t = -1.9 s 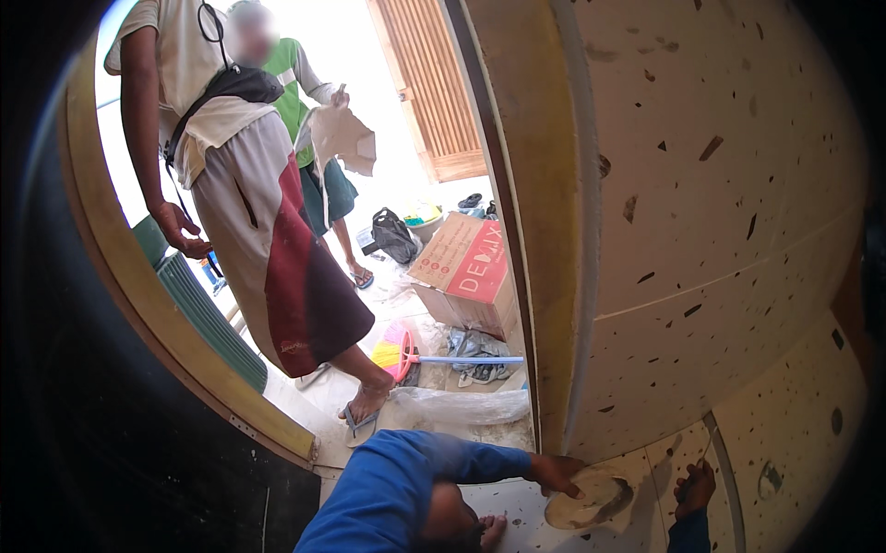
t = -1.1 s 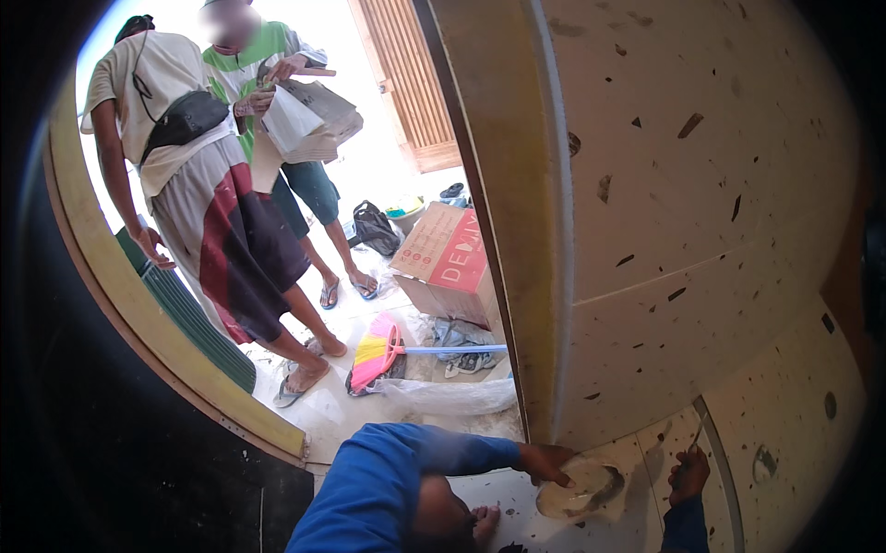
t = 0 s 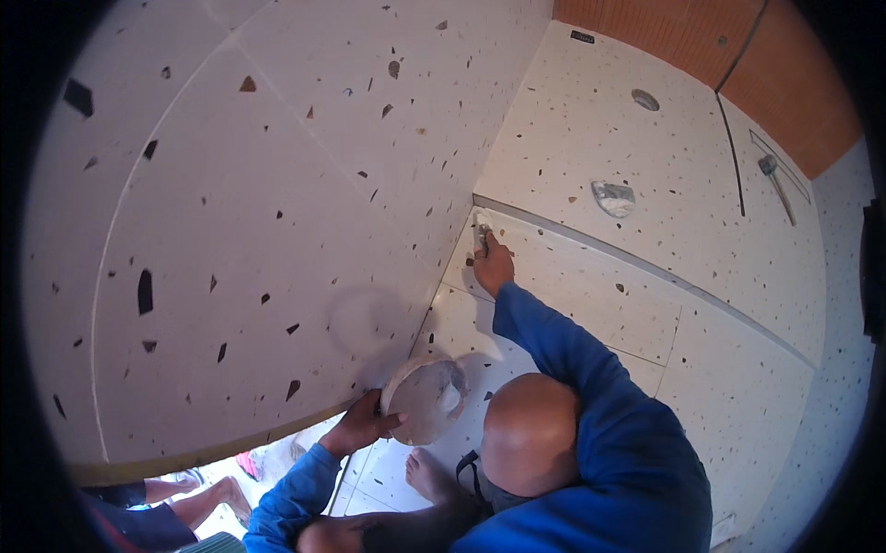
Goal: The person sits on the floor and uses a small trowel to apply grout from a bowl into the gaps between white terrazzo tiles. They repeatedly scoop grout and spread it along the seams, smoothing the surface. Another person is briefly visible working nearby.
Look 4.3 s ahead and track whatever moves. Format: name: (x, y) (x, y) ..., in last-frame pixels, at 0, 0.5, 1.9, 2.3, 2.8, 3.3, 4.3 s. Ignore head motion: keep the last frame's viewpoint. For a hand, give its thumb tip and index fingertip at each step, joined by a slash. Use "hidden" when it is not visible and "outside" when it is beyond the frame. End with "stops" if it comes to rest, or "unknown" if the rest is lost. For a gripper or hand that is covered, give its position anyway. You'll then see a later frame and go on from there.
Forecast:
small metal trowel: (482, 234) (470, 233) (494, 217) (495, 216) (489, 212) (507, 217) (492, 236)
right hand: (476, 251)/(486, 233) (459, 251)/(471, 239) (515, 225)/(512, 221) (513, 227)/(506, 220) (509, 223)/(503, 215) (521, 221)/(518, 217) (510, 247)/(506, 234)

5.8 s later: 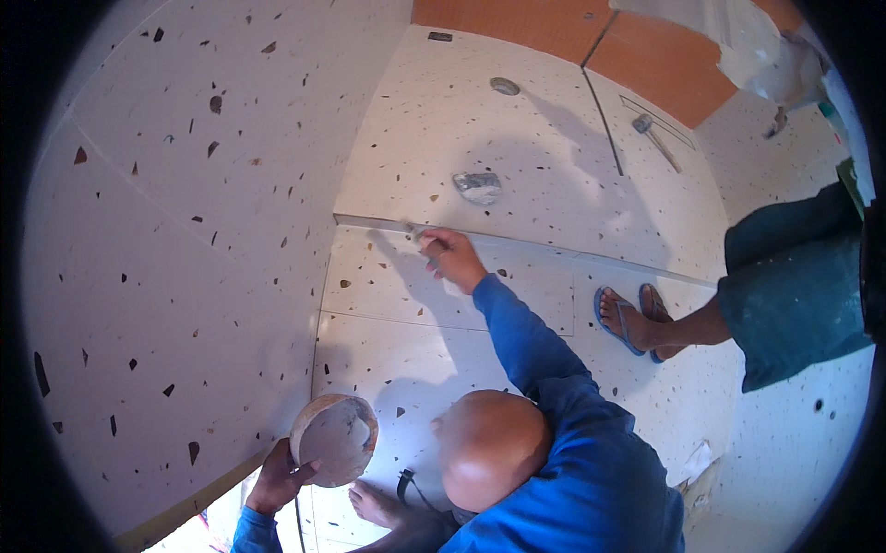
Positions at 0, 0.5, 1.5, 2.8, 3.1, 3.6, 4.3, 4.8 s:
round grout bowl: (335, 440) (345, 430) stops
small metal trowel: (422, 239) (602, 195) (525, 202) (352, 204) (353, 211) (348, 215) (368, 214) (378, 235)
left hand: (318, 465)/(305, 441) (327, 456)/(312, 431) (333, 448)/(319, 425) (340, 452)/(332, 429) (340, 451)/(331, 430) (341, 453)/(329, 424) stops
right hand: (430, 244)/(428, 235) (607, 171)/(603, 178) (526, 175)/(518, 172) (353, 232)/(357, 195) (356, 236)/(360, 199) (353, 234)/(357, 199) (370, 227)/(371, 202) (369, 221)/(368, 198)

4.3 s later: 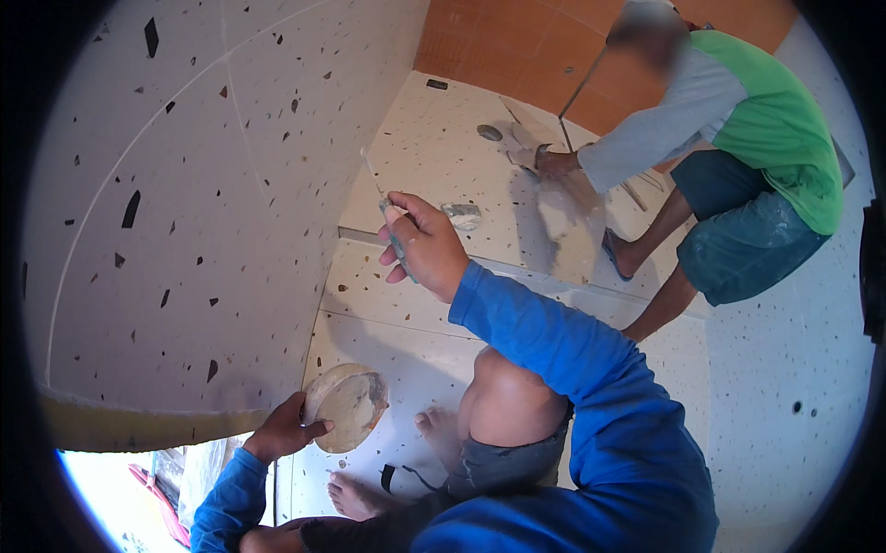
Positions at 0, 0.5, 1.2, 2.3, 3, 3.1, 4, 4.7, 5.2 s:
small metal trowel: (385, 206) (391, 221) (370, 264) (359, 251) (357, 247) (355, 249) (362, 245) (355, 267) (353, 252)
left hand: (332, 429)/(318, 404) (328, 428)/(311, 405) (326, 433)/(308, 416) (322, 435)/(306, 419) (323, 436)/(304, 421) (321, 435)/(305, 419) (323, 437)/(306, 420) stops
right hand: (388, 212)/(386, 200) (388, 207)/(384, 197) (371, 271)/(374, 267) (381, 260)/(369, 250) (374, 260)/(368, 255) (368, 264)/(363, 257) (382, 253)/(371, 246) (379, 276)/(364, 267) (369, 265)/(362, 257)

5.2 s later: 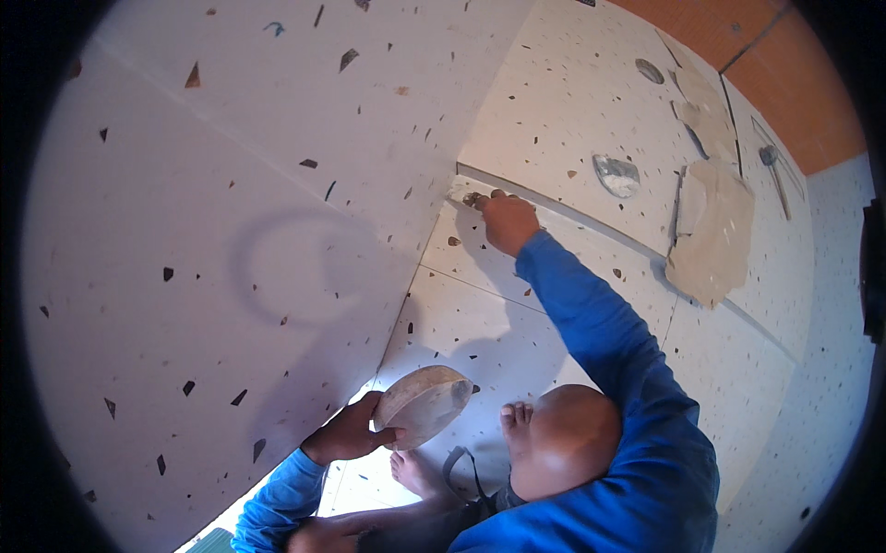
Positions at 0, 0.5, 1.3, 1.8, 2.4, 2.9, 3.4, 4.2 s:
round grout bowl: (422, 406) (424, 406) (421, 408) (423, 410) (418, 410) (416, 414) (418, 417) (408, 418)
small metal trowel: (473, 200) (473, 190) (506, 206) (606, 248) (542, 228) (580, 231) (475, 190) (476, 200)
left hand: (403, 434)/(390, 404) (405, 432)/(392, 403) (400, 435)/(389, 403) (401, 436)/(389, 400) (394, 441)/(381, 400) (394, 443)/(377, 402) (396, 445)/(378, 410) (386, 449)/(370, 415)
right hand: (492, 221)/(484, 208) (487, 212)/(484, 204) (519, 218)/(520, 217) (625, 268)/(614, 256) (566, 249)/(552, 235) (600, 249)/(590, 238) (494, 206)/(485, 197) (498, 213)/(486, 205)

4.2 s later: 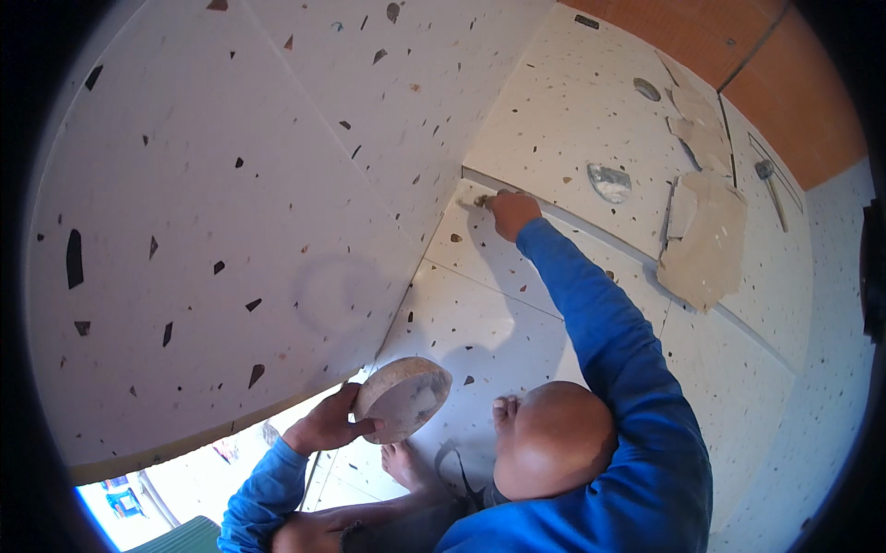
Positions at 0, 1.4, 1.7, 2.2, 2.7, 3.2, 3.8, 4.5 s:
round grout bowl: (403, 400) (435, 369) (427, 363) (419, 386) (410, 391) stops
small metal trowel: (482, 202) (472, 398) (482, 410) (497, 256) (476, 232) (475, 222) (472, 226) (484, 216)
left hand: (379, 427)/(366, 395) (420, 378)/(408, 366) (415, 378)/(398, 366) (404, 403)/(388, 388) (398, 411)/(376, 397) stops
right hand: (501, 215)/(491, 207) (494, 393)/(485, 391) (507, 397)/(493, 399) (513, 273)/(507, 257) (494, 248)/(484, 233) (499, 233)/(485, 223) (495, 242)/(483, 230) (508, 229)/(497, 219)

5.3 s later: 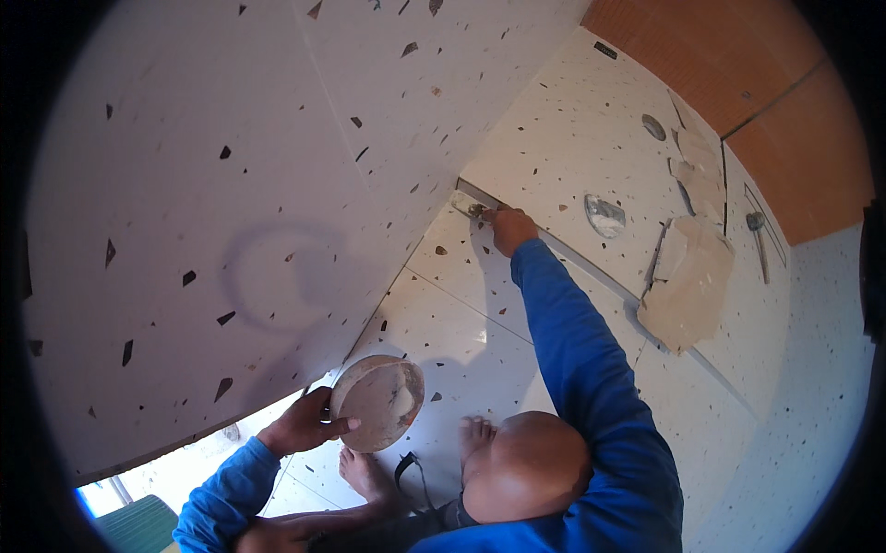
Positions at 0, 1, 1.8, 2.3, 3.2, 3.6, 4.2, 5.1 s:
round grout bowl: (377, 402) (372, 404) (366, 406) (367, 404) (368, 404) (369, 395) (400, 381) (376, 400)
small metal trowel: (476, 212) (432, 263) (450, 248) (450, 249) (452, 260) (488, 317) (430, 412) (456, 283)
left hand: (359, 422)/(343, 404) (354, 427)/(337, 404) (350, 431)/(332, 408) (350, 427)/(332, 401) (350, 426)/(334, 402) (351, 412)/(342, 386) (384, 397)/(368, 374) (359, 414)/(342, 402)
right hand: (499, 228)/(487, 216) (449, 279)/(444, 268) (471, 265)/(461, 253) (471, 269)/(460, 260) (469, 280)/(460, 267) (513, 322)/(505, 316) (448, 416)/(437, 408) (477, 301)/(469, 284)

